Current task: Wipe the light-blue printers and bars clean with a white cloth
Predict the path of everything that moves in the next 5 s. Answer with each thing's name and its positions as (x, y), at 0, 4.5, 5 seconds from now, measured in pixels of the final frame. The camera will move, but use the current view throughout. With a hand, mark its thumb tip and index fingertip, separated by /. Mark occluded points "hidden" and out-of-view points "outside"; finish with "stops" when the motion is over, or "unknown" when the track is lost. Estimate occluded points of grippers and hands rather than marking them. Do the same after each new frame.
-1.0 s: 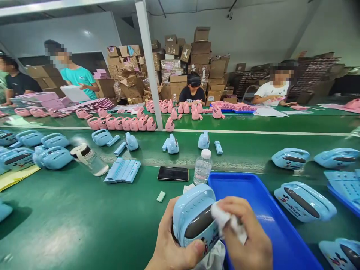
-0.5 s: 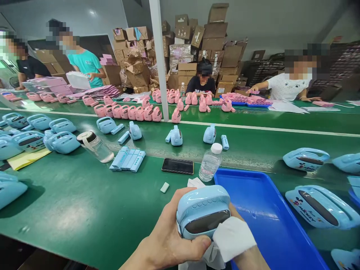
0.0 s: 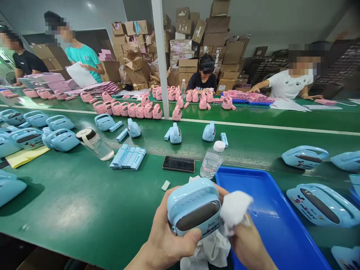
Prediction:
light-blue printer: (194, 209) (228, 133) (228, 133)
light-blue printer: (323, 205) (323, 205) (330, 209)
light-blue printer: (346, 259) outside hidden

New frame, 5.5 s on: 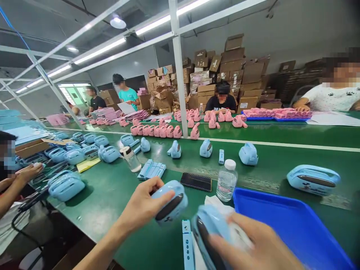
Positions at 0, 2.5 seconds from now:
light-blue printer: (170, 202) (153, 209)
light-blue bar: (187, 245) (250, 255)
left hand: (176, 189)/(163, 197) outside/(239, 249)

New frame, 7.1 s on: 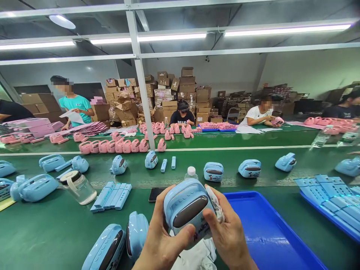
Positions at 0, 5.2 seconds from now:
white cloth: (215, 206) outside
light-blue printer: (188, 212) (221, 176)
blue tray of light-blue bars: (333, 202) outside
left hand: (193, 222)/(176, 188) (345, 262)/(319, 260)
right hand: (207, 204)/(206, 187) outside

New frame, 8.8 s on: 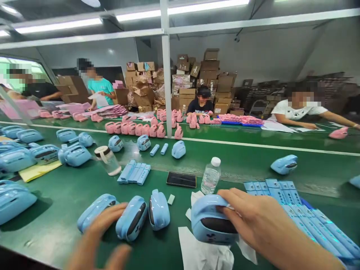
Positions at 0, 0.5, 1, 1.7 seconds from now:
white cloth: (246, 248) (248, 241) (243, 236) (247, 236)
left hand: (151, 249)/(146, 208) (220, 240)/(208, 203) (215, 238)/(203, 205) (219, 242)/(207, 199)
right hand: (227, 210)/(219, 205) (231, 236)/(224, 201) (227, 231)/(222, 204) (233, 228)/(227, 202)

